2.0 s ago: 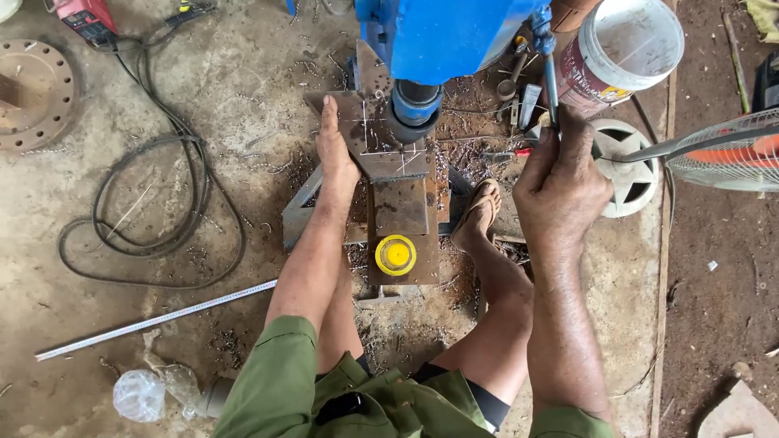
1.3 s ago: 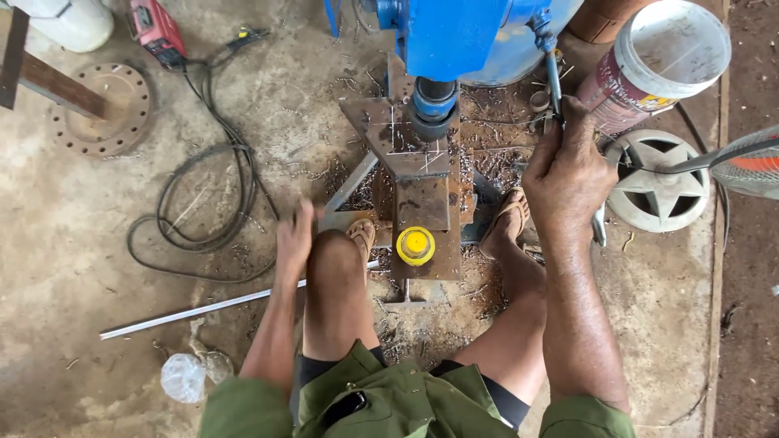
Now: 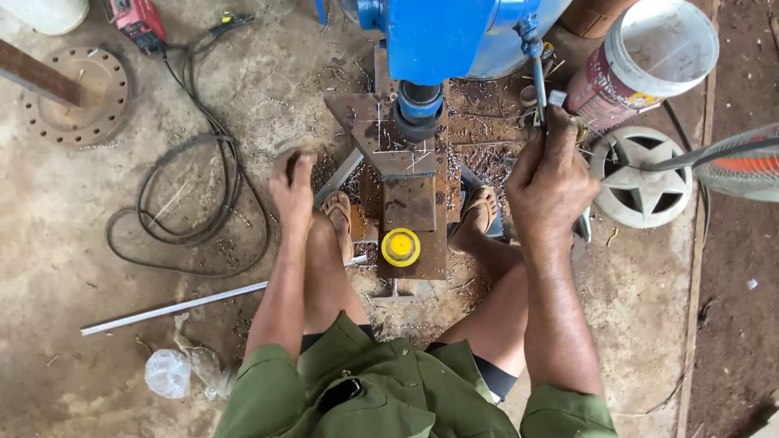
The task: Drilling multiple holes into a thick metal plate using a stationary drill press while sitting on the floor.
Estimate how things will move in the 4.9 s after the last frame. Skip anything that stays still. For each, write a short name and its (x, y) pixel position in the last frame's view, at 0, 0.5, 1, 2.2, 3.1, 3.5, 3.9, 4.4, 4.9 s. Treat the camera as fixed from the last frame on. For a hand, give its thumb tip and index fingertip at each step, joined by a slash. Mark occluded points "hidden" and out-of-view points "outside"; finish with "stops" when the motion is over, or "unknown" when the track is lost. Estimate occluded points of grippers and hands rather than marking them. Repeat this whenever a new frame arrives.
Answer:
drill press feed lever: (538, 83) (549, 81) (547, 83) (551, 79) (552, 83) (559, 83) (556, 84) stops
left hand: (310, 153)/(310, 148) (357, 117)/(368, 116) (373, 119)/(378, 122) (328, 107)/(336, 110) (322, 205)/(331, 210) (325, 117)/(327, 115) (333, 100)/(337, 95) (334, 101)/(343, 101) (332, 95)/(341, 100)
right hand: (544, 129)/(550, 110) (552, 126)/(559, 114) (553, 127)/(559, 108) (554, 122)/(561, 103) (560, 130)/(567, 106) stops

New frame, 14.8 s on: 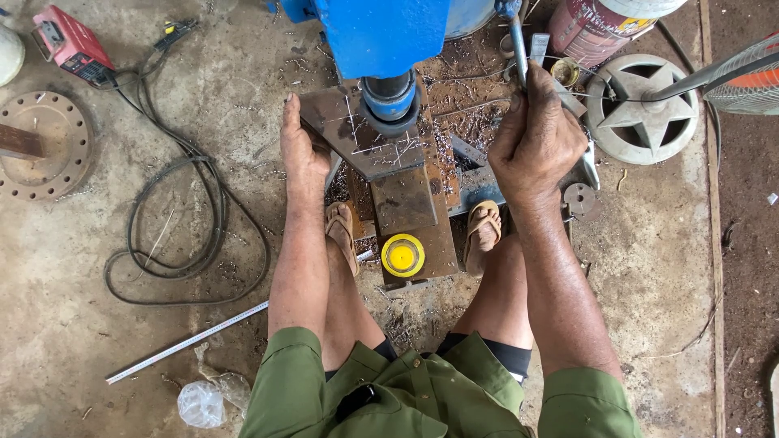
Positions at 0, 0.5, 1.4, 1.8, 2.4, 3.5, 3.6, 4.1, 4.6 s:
right hand: (525, 94)/(534, 67) (524, 91)/(534, 63) (522, 86)/(531, 61) (514, 106)/(474, 101) (520, 100)/(502, 95) (519, 96)/(502, 93) stops

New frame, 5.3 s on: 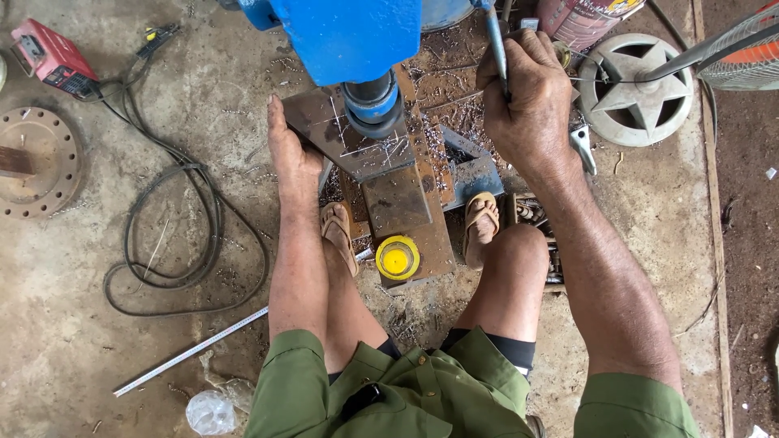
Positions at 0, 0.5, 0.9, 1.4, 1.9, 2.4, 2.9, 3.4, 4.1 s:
drill press feed lever: (498, 47) (500, 46) (500, 46) (499, 46) (511, 38) (522, 29) (526, 30) stops
right hand: (502, 83)/(486, 85) (503, 80)/(487, 84) (503, 81)/(487, 83) (501, 80)/(488, 84) (504, 73)/(489, 80) (516, 75)/(498, 77) (517, 72)/(501, 75) (523, 72)/(502, 71) (524, 68)/(503, 71)

